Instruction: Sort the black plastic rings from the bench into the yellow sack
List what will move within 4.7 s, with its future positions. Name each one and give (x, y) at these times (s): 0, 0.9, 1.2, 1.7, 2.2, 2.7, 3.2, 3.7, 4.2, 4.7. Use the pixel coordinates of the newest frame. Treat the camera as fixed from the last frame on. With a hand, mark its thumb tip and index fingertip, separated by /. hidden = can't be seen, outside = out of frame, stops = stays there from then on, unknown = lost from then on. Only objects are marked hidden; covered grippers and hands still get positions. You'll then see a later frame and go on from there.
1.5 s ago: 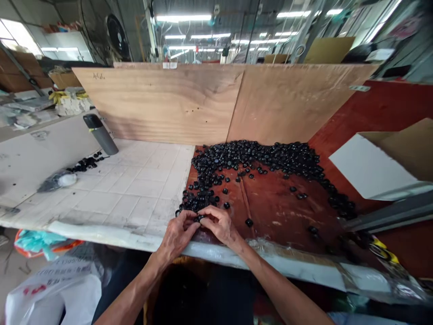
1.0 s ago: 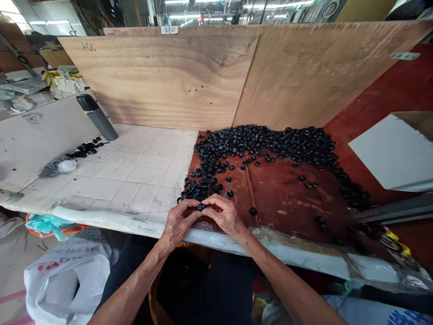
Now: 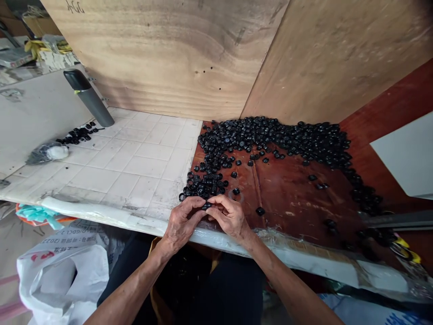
black plastic ring: (206, 206) (208, 213) (206, 206) (204, 208) (194, 247) hidden hidden hidden hidden hidden
black plastic ring: hidden hidden hidden hidden hidden hidden (188, 206) (198, 206) stops
left hand: (204, 212)/(205, 205) (207, 215)/(211, 211) (203, 212)/(204, 205) (202, 213)/(203, 206) (190, 253)/(195, 247) (195, 210)/(195, 206) (196, 208)/(194, 203) (198, 211)/(196, 204) stops
right hand: (209, 209)/(208, 206) (210, 205)/(207, 214) (210, 210)/(206, 207) (208, 215)/(207, 212) (196, 255)/(195, 252) (219, 199)/(218, 194) (213, 201)/(211, 195) (202, 209)/(200, 205) (200, 209)/(200, 206) (201, 212)/(203, 218)

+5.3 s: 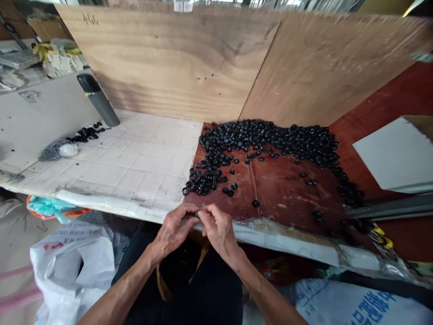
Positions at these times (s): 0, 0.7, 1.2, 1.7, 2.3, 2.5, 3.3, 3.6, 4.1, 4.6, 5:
black plastic ring: hidden hidden hidden (208, 198) (209, 199) (209, 200) (212, 198) (212, 199) (211, 203) (212, 200) (205, 210)
left hand: (198, 214)/(199, 208) (184, 255)/(192, 249) (199, 194)/(199, 187) (199, 200)/(202, 198) (197, 201)/(204, 195) (200, 202)/(207, 195) (211, 203)/(211, 195) (210, 205)/(210, 198) (211, 204)/(214, 199) (210, 205)/(211, 199) (203, 216)/(205, 209)
right hand: (203, 209)/(201, 210) (199, 231)/(200, 238) (220, 193)/(218, 191) (217, 196)/(215, 192) (215, 200)/(215, 196) (216, 198)/(213, 194) (217, 199)/(214, 195) (213, 200)/(214, 198) (211, 199)/(219, 207) (213, 203)/(211, 201) (211, 212)/(208, 214)

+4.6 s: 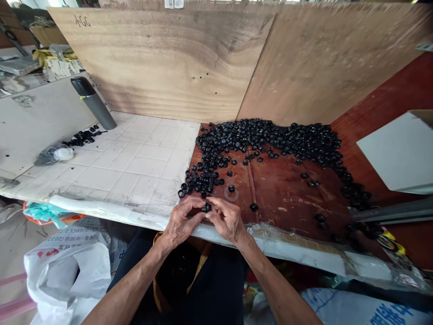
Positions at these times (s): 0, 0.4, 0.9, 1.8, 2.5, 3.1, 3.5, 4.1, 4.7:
black plastic ring: (206, 208) (199, 219) (188, 239) hidden hidden hidden hidden hidden hidden
left hand: (204, 213)/(205, 207) (197, 225)/(199, 218) (188, 246)/(190, 238) (195, 237)/(192, 235) (207, 205)/(206, 201) (207, 207)/(205, 200) (206, 208)/(207, 201) (206, 209)/(207, 202) (205, 212)/(206, 207)
right hand: (207, 211)/(205, 209) (204, 221)/(201, 223) (193, 240)/(192, 241) (216, 211)/(206, 205) (212, 204)/(214, 201) (211, 204)/(209, 203) (212, 203)/(209, 199) (212, 203)/(213, 212) (211, 210)/(208, 209)

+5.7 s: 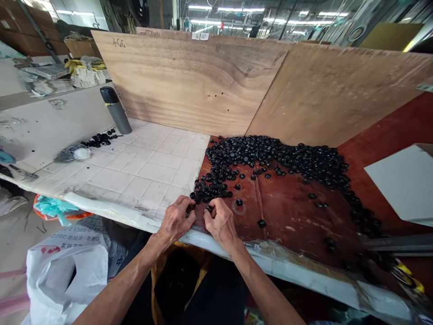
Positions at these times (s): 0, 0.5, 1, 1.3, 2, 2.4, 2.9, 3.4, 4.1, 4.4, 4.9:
black plastic ring: (190, 209) (197, 210) (199, 209) (200, 208) (199, 210) (201, 210) (200, 211) (200, 208) hidden hidden hidden
left hand: (190, 210)/(195, 204) (196, 216)/(197, 205) (198, 215)/(196, 206) (198, 213)/(199, 207) (198, 211)/(199, 206) (199, 213)/(201, 208) (199, 214)/(201, 210) (197, 212)/(197, 207) (192, 240)/(194, 235) (199, 205)/(204, 200) (199, 212)/(203, 205)
right hand: (211, 209)/(209, 206) (208, 206)/(207, 206) (203, 211)/(202, 210) (203, 211)/(202, 202) (205, 210)/(199, 209) (204, 207)/(203, 200) (203, 207)/(204, 217) (202, 210)/(205, 218) (197, 231)/(200, 234) (213, 207)/(209, 196) (210, 214)/(205, 203)

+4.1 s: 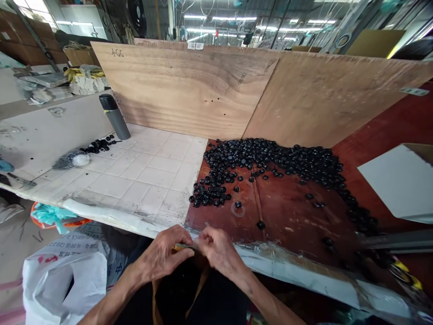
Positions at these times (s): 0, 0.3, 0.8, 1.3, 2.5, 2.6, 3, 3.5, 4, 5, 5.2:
left hand: (192, 243)/(194, 239) (198, 208)/(203, 203) (198, 215)/(203, 208) (197, 218)/(200, 205) (202, 219)/(206, 212) (200, 216)/(204, 208) (202, 215)/(201, 208) (200, 215)/(201, 209) (198, 214)/(198, 208) (197, 201)/(198, 195) (198, 204)/(199, 203)
right hand: (197, 234)/(200, 238) (212, 210)/(208, 199) (209, 217)/(204, 206) (206, 217)/(200, 211) (208, 211)/(208, 210) (208, 211)/(207, 208) (206, 212)/(204, 210) (204, 213)/(202, 207) (203, 215)/(205, 220) (207, 208)/(205, 202) (214, 207)/(211, 202)

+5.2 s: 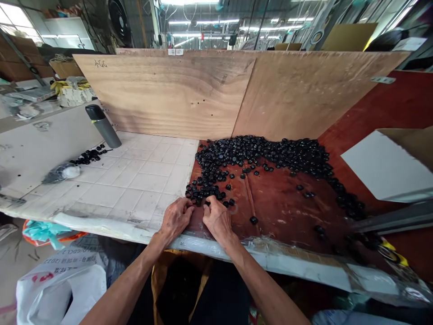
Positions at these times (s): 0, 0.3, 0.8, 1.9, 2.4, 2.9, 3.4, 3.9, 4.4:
black plastic ring: hidden (198, 209) (195, 207) (194, 211) (194, 207) (192, 212) (186, 219) hidden hidden
left hand: (191, 207)/(193, 206) (192, 206)/(194, 198) (190, 211)/(194, 204) (194, 212)/(197, 206) (193, 212)/(193, 207) (193, 215)/(193, 211) (186, 224)/(186, 219) (176, 243)/(184, 234) (186, 226)/(189, 225)
right hand: (207, 208)/(204, 203) (207, 210)/(204, 202) (201, 210)/(198, 205) (196, 207)/(198, 216) (197, 209)/(198, 214) (196, 212)/(194, 212) (190, 220)/(187, 221) (180, 227)/(186, 239) (203, 203)/(201, 201)

